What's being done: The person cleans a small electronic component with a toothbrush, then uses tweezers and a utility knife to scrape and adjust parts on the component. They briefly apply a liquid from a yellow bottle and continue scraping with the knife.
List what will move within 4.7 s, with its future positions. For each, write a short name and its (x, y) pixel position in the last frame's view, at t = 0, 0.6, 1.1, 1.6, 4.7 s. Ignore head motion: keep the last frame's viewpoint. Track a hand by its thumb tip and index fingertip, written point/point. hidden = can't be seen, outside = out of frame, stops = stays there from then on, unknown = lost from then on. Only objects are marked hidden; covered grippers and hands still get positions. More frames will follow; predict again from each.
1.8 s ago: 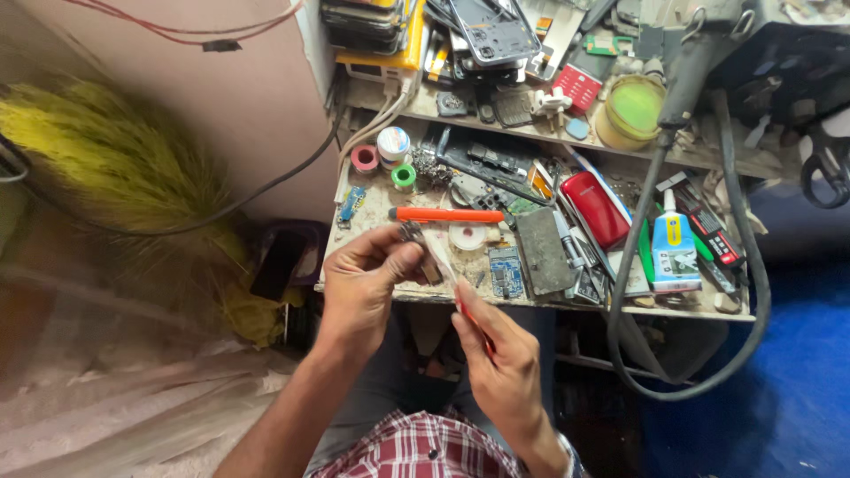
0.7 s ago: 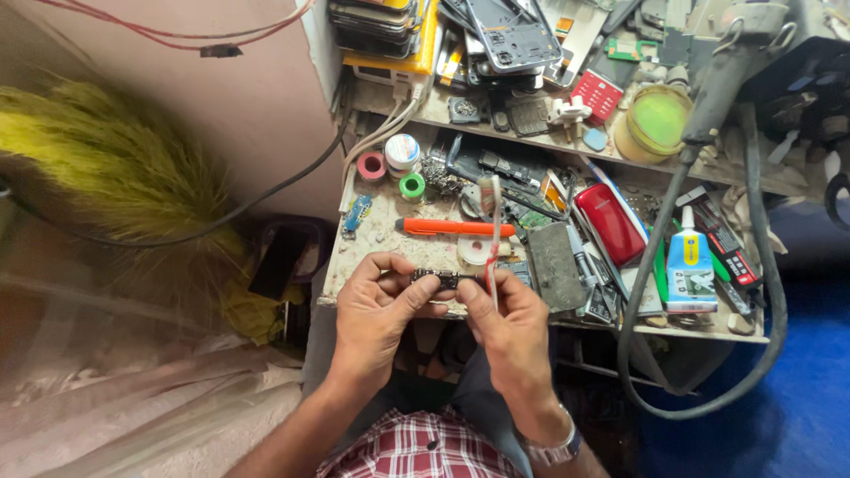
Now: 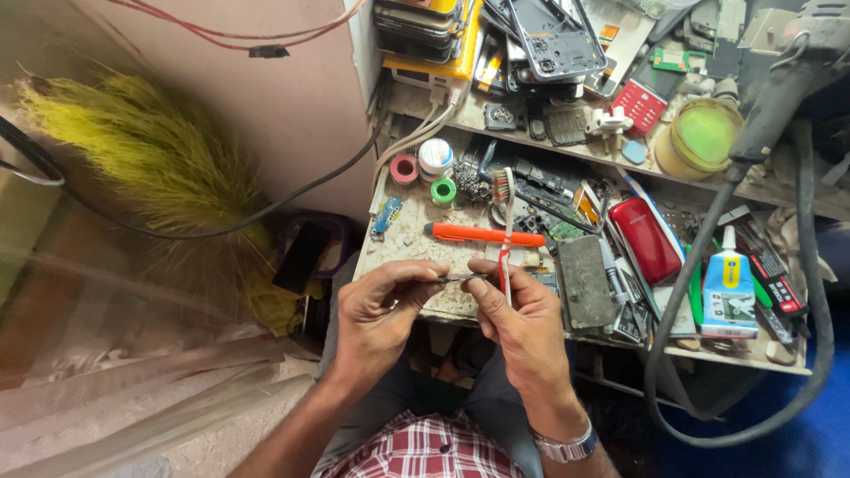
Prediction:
red and white toothbrush: (506, 240) (463, 258) (450, 271) (455, 273) (548, 288)
small black circuit board with gold patch: (458, 278) (410, 278) (408, 288) (411, 290) (448, 385)
left hand: (434, 290)/(433, 276) (396, 271)/(394, 243) (400, 273)/(414, 246) (401, 274)/(415, 247) (440, 408)/(437, 366)
right hand: (478, 287)/(472, 265) (429, 311)/(430, 308) (400, 332)/(415, 321) (403, 333)/(417, 322) (524, 298)/(520, 273)

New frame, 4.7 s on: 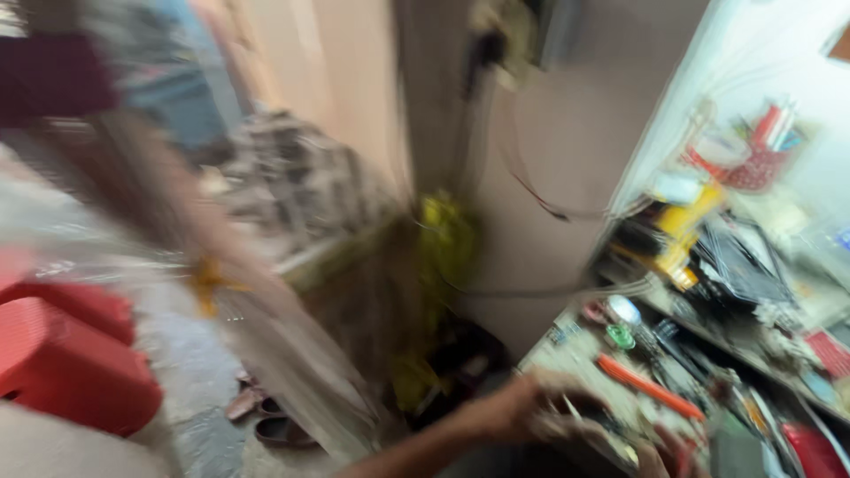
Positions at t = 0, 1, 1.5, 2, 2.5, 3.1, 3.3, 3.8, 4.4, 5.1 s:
red and white toothbrush: (688, 445) (654, 444) (692, 461) (680, 453) (630, 462) (633, 453) outside (680, 451) stops
small black circuit board with gold patch: (604, 425) (624, 389) (628, 400) (623, 438) (622, 429) (627, 418) (621, 408) (619, 419) stops
left hand: (594, 435)/(600, 410) (616, 404)/(618, 376) (619, 411)/(620, 380) (621, 445)/(632, 420) (613, 426)/(628, 416) (621, 421)/(634, 408) (614, 411)/(626, 399) (613, 418)/(624, 404) stops
right hand: (665, 438)/(664, 425) (643, 461)/(668, 426) (684, 466)/(710, 440) (656, 464)/outside outside/(655, 439) (658, 477)/(666, 437) (708, 476)/(716, 450) (639, 447)/(648, 428) (635, 443)/(646, 421) (637, 440)/(649, 421)

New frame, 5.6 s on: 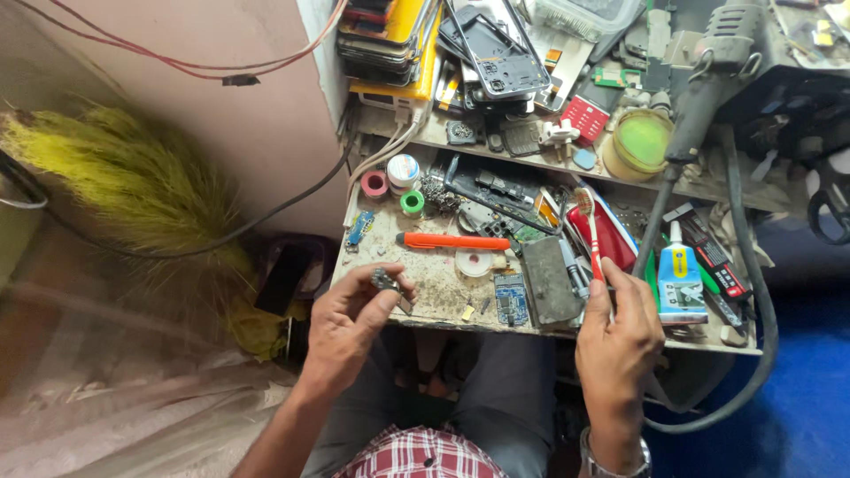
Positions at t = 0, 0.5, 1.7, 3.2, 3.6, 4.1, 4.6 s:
small black circuit board with gold patch: (392, 289) (420, 289) (460, 285) hidden hidden hidden hidden
clear plastic box with blue-labelled lid: (587, 13) (587, 13) (587, 13) outside outside outside hidden
left hand: (396, 295)/(401, 269) (431, 301)/(422, 267) (448, 311)/(438, 276) outside outside (596, 31)/(589, 5) (596, 123)/(591, 85)
right hand: (596, 282)/(605, 263) (552, 275)/(557, 256) (482, 284)/(478, 257) outside outside outside/(849, 463) (707, 414)/(703, 410)

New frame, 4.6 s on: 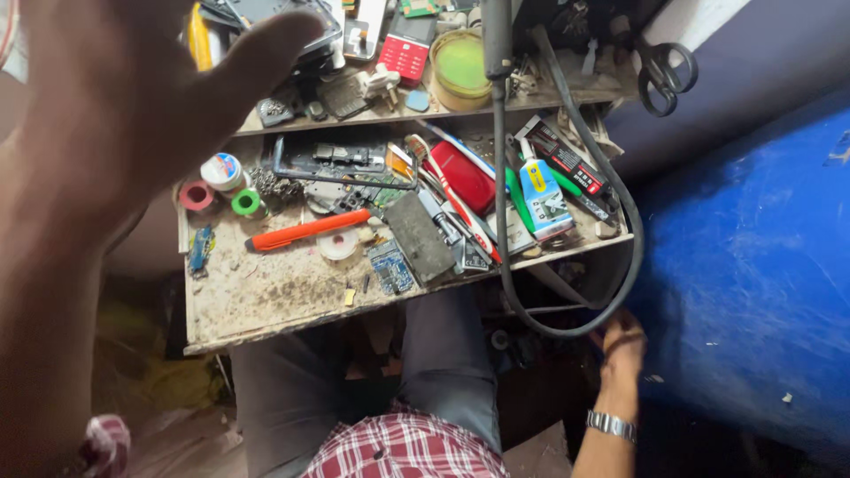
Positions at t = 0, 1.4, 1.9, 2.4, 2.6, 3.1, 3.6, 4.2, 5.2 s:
translucent plastic tub of scrap parts: hidden (370, 375) (343, 375) (337, 371) stops
left hand: (286, 68)/(257, 23) (278, 415)/(269, 393) (243, 407)/(232, 387) (246, 403)/(237, 381) stops
right hand: (609, 306)/(607, 303) (454, 381)/(453, 380) (423, 383)/(427, 378) (324, 382)/(319, 365) (328, 381)/(330, 370) (358, 383)/(356, 366) (341, 370)/(332, 353) (370, 381)/(358, 369) (348, 387)/(351, 366)

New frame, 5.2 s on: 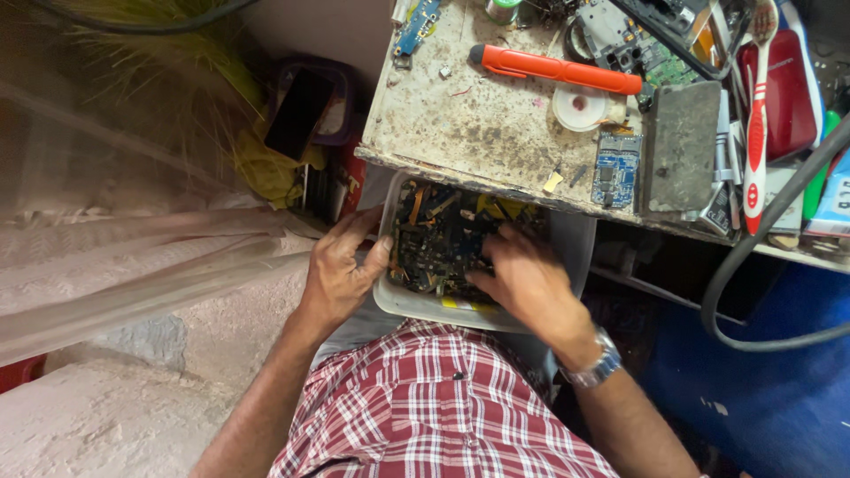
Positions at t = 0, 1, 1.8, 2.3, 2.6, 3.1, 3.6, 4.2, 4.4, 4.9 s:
narrow dark grey circuit board: hidden hidden (506, 246) (491, 259) (468, 275) (474, 279) (479, 271) (460, 281) stops
left hand: (391, 241)/(383, 209) (389, 241)/(381, 211) (391, 241)/(383, 211) (420, 266)/(416, 236) (447, 279)/(449, 266) (444, 277)/(446, 286) (448, 291)/(448, 299) (445, 276)/(452, 277) (440, 273)/(445, 274) (441, 282)/(445, 278)
right hand: (478, 276)/(492, 257) (500, 292)/(507, 279) (510, 239)/(500, 229) (510, 264)/(496, 241) (507, 271)/(490, 277) (514, 260)/(500, 286) (498, 281)/(489, 284) (485, 285)/(471, 286) (483, 289)/(470, 285) (497, 277)/(482, 279)

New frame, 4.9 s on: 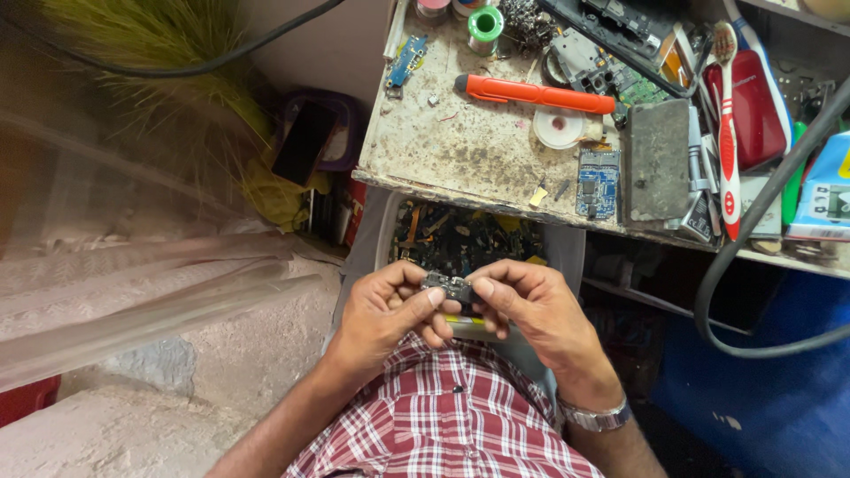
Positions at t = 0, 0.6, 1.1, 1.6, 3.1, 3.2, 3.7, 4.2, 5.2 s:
narrow dark grey circuit board: (449, 287) (452, 291) (453, 292) (432, 297) (432, 299) (431, 296) (432, 300) (436, 301) (445, 289)
left hand: (434, 293)/(437, 289) (429, 295)/(440, 286) (430, 298)/(440, 288) (419, 290)/(430, 285) (417, 292)/(430, 289) (415, 296)/(426, 292) (416, 301)/(423, 295) (418, 304)/(425, 298) (426, 306)/(434, 270)
right hand: (486, 286)/(473, 288) (485, 298)/(475, 290) (486, 294)/(475, 289) (447, 333)/(444, 319) (444, 336)/(445, 324) (456, 323)/(451, 311) (462, 309)/(456, 299) (464, 308)/(456, 300) (478, 291)/(465, 288)

